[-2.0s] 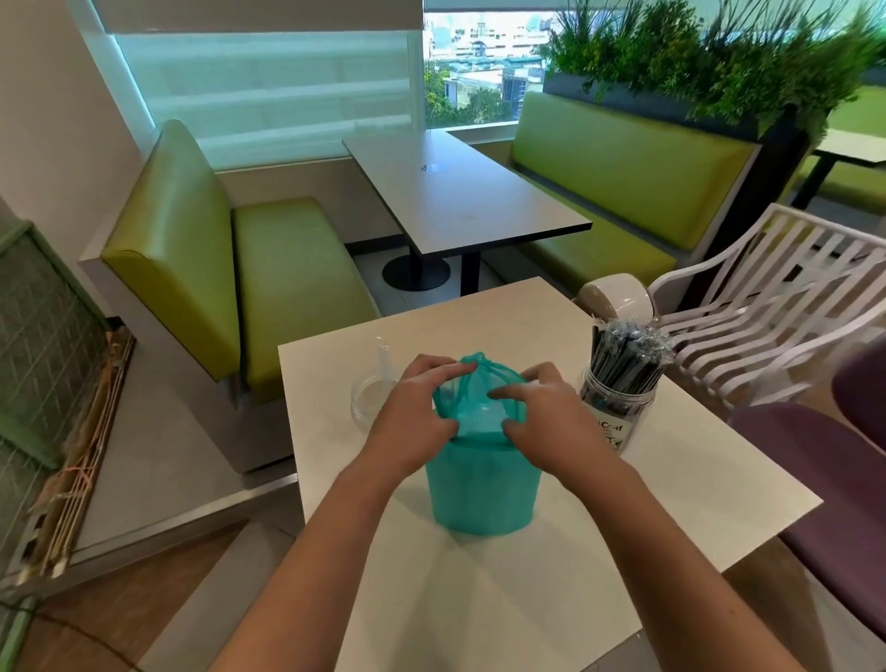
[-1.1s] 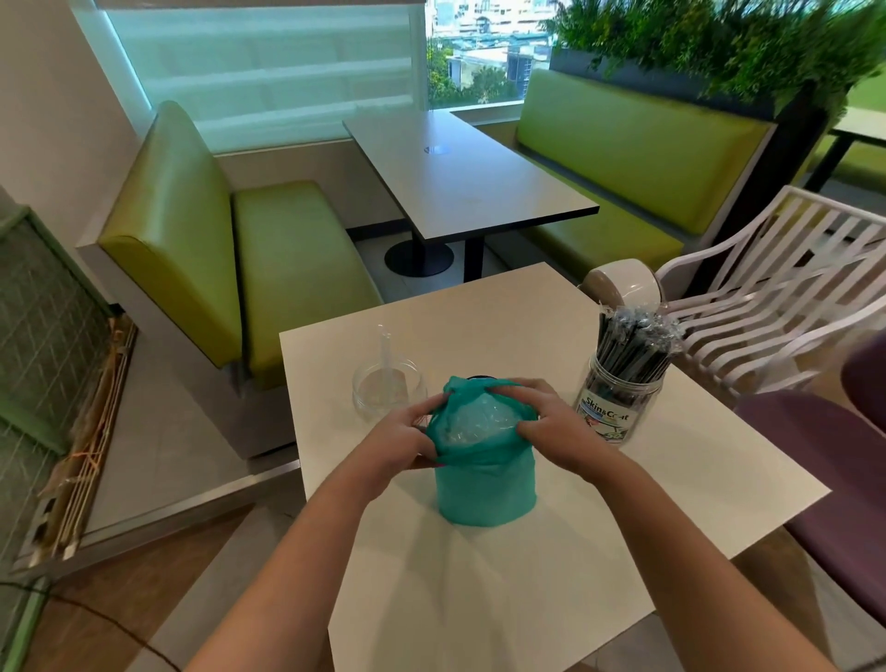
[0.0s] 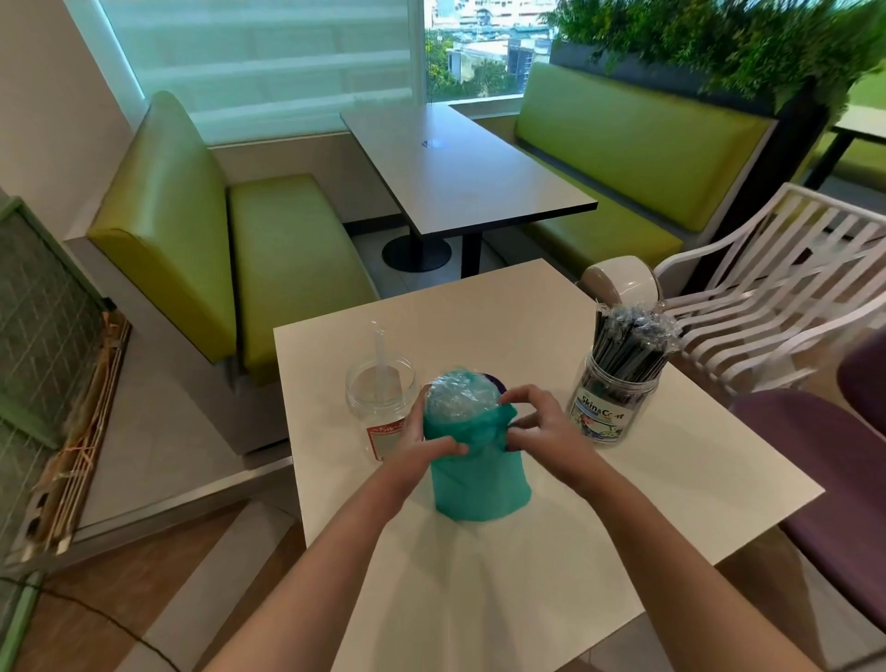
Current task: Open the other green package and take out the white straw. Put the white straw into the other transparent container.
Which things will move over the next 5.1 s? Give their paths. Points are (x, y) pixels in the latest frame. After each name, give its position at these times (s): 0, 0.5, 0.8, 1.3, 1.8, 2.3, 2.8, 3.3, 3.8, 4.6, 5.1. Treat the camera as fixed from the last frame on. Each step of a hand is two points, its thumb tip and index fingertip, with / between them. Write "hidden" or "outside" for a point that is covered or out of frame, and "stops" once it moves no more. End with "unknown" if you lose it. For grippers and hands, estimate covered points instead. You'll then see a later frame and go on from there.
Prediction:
green plastic bag of straws: (475, 452) (479, 446) (478, 447) (458, 462) (344, 481) (301, 462) (282, 442) (296, 444) (289, 446) (288, 426) (297, 414)
bunch of wrapped white straws: hidden hidden hidden hidden hidden hidden hidden hidden (340, 414) (365, 297) (380, 373)
left hand: (470, 451)/(447, 386) (492, 447)/(435, 381) (486, 461)/(428, 389) (478, 462)/(413, 400) (353, 460)/(314, 413) (300, 450)/(274, 397) (292, 433)/(275, 378) (310, 447)/(281, 385) (304, 430)/(273, 381) (302, 401)/(262, 365) (314, 395)/(273, 358)
right hand: (506, 434)/(499, 404) (509, 440)/(500, 437) (512, 435)/(510, 408) (490, 459)/(477, 419) (394, 457)/(385, 435) (353, 448)/(350, 429) (315, 401)/(328, 381) (320, 428)/(336, 403) (326, 415)/(333, 399) (371, 263)/(387, 261) (374, 361)/(384, 364)

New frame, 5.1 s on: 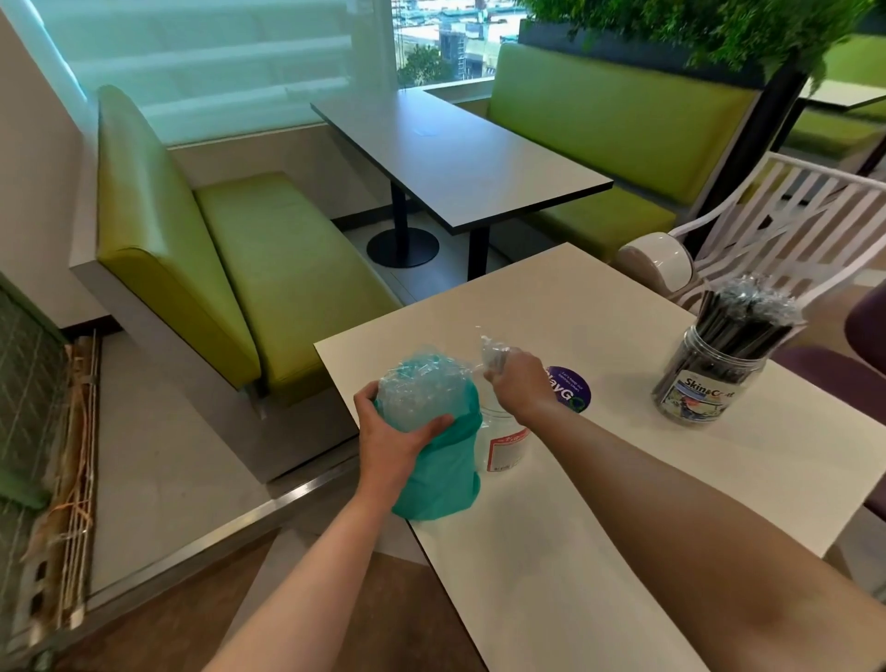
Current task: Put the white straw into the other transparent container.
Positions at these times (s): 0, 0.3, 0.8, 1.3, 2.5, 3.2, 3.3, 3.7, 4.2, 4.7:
green plastic bag of straws: (433, 439) (431, 439) (429, 445) (425, 451) (430, 455) (430, 451) (430, 450) (430, 446) (429, 451) (426, 456)
bunch of wrapped white straws: hidden hidden hidden (472, 415) (501, 317) (490, 377) (487, 377) (485, 373) (480, 362) (480, 362)
left hand: (454, 416)/(388, 379) (453, 420)/(393, 374) (449, 433)/(397, 388) (446, 434)/(391, 388) (454, 428)/(392, 386) (453, 427)/(390, 385) (452, 428)/(389, 386) stops
right hand: (487, 369)/(494, 370) (490, 383)/(504, 357) (449, 416)/(465, 368) (459, 420)/(458, 403) (511, 262)/(516, 258) (480, 367)/(498, 357) (474, 375)/(493, 358) (472, 378)/(494, 352) (451, 421)/(465, 385) (433, 436)/(442, 413)

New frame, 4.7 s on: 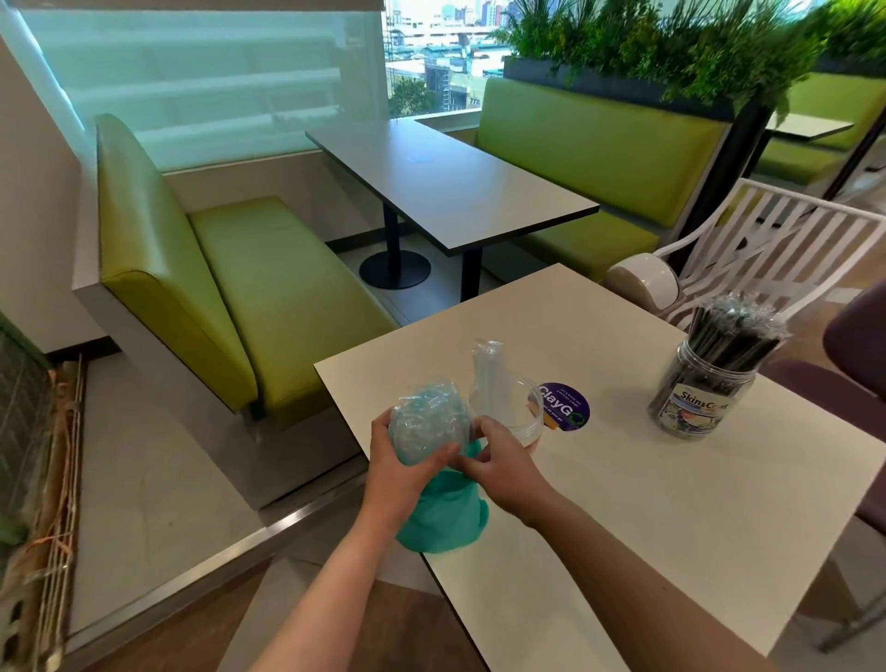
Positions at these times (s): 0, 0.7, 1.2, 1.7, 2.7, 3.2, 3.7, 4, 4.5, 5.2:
green plastic bag of straws: (439, 471) (443, 468) (447, 462) (442, 456) (440, 452) (442, 452) (446, 455) stops
bunch of wrapped white straws: hidden (482, 417) (497, 384) (547, 304) (487, 378) (504, 379) (518, 376) (518, 376) (518, 376) hidden
left hand: (461, 448)/(403, 405) (458, 439)/(405, 402) (462, 431)/(406, 395) (451, 424)/(398, 394) (451, 423)/(396, 395) (453, 424)/(398, 397) (453, 427)/(399, 398) (451, 430)/(398, 400) (449, 437)/(397, 403) (456, 426)/(401, 395)
right hand: (444, 451)/(452, 429) (465, 419)/(466, 405) (483, 362)/(491, 358) (549, 260)/(554, 264) (464, 365)/(473, 319) (492, 343)/(498, 329) (492, 372)/(507, 329) (471, 398)/(473, 387) (452, 434)/(456, 390) (484, 342)/(491, 343)

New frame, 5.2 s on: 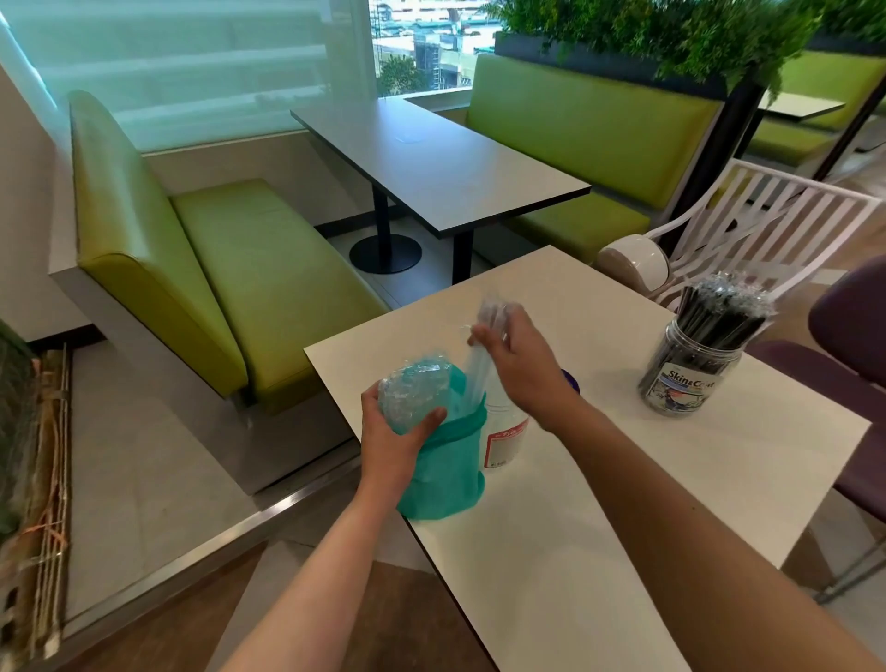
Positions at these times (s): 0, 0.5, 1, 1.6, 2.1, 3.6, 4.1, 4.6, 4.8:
bunch of wrapped white straws: (482, 358) (532, 279) (515, 331) hidden hidden hidden hidden hidden hidden
bunch of wrapped white straws: hidden hidden hidden hidden hidden hidden (470, 398) (484, 379) (496, 353)
right hand: (473, 321)/(481, 323) (553, 225)/(566, 226) (519, 274)/(537, 271) (463, 356)/(450, 322) (499, 331)/(507, 321) (438, 419)/(438, 372) (439, 412)/(450, 395) (461, 372)/(464, 367) (487, 333)/(488, 331)

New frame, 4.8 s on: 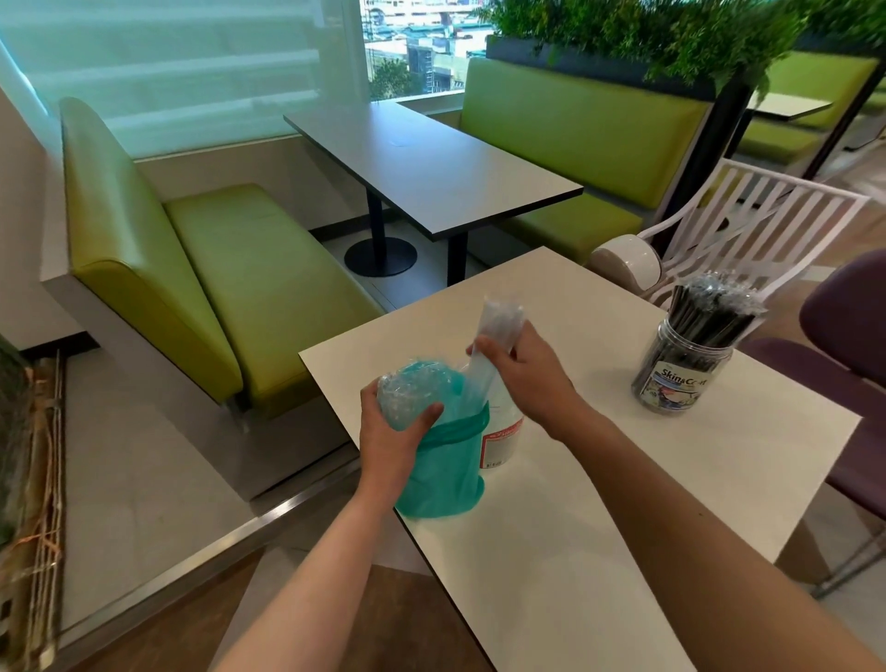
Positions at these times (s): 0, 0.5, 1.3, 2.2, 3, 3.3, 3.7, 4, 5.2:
bunch of wrapped white straws: (489, 355) (539, 283) (482, 359) hidden hidden hidden hidden hidden hidden
bunch of wrapped white straws: hidden hidden hidden hidden hidden hidden (462, 390) (471, 374) (489, 348)
right hand: (480, 335)/(480, 332) (552, 241)/(577, 235) (457, 350)/(485, 312) (462, 343)/(454, 330) (437, 412)/(443, 369) (431, 409)/(437, 383) (444, 393)/(445, 378) (447, 369)/(450, 362) (473, 322)/(485, 309)

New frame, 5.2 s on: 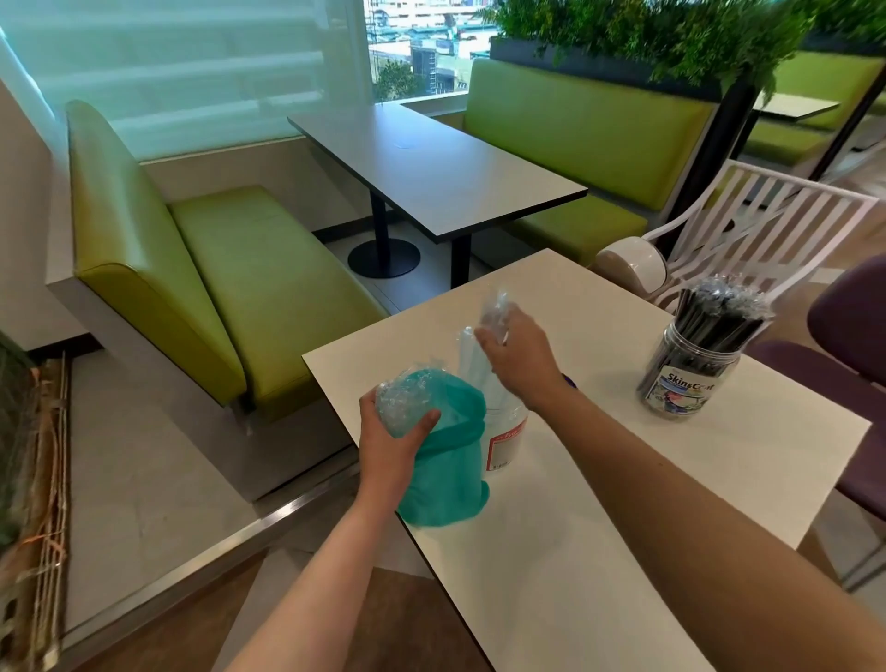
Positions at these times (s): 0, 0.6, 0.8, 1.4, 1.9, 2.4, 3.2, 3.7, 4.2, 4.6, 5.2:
green plastic bag of straws: (439, 449) (437, 447) (436, 446) (437, 447) (436, 451) (445, 460) (451, 460) (443, 460) (435, 457) (413, 440) (419, 419)
bunch of wrapped white straws: (493, 353) (473, 361) hidden hidden hidden hidden hidden hidden hidden hidden hidden
bunch of wrapped white straws: hidden hidden hidden hidden hidden hidden (500, 377) (529, 304) (488, 359) hidden hidden
left hand: (438, 406)/(387, 383) (436, 405)/(386, 382) (434, 404)/(384, 382) (434, 404)/(387, 381) (437, 408)/(391, 384) (446, 416)/(407, 389) (454, 410)/(408, 385) (442, 406)/(396, 384) (432, 404)/(386, 384) (404, 389)/(358, 379) (424, 369)/(379, 363)
right hand: (477, 327)/(490, 313) (457, 359)/(454, 352) (453, 359)/(458, 328) (473, 361)/(469, 333) (460, 410)/(457, 383) (439, 431)/(450, 389) (488, 350)/(491, 355) (528, 256)/(540, 256) (469, 350)/(483, 305) (469, 358)/(486, 330) (467, 376)/(476, 319)

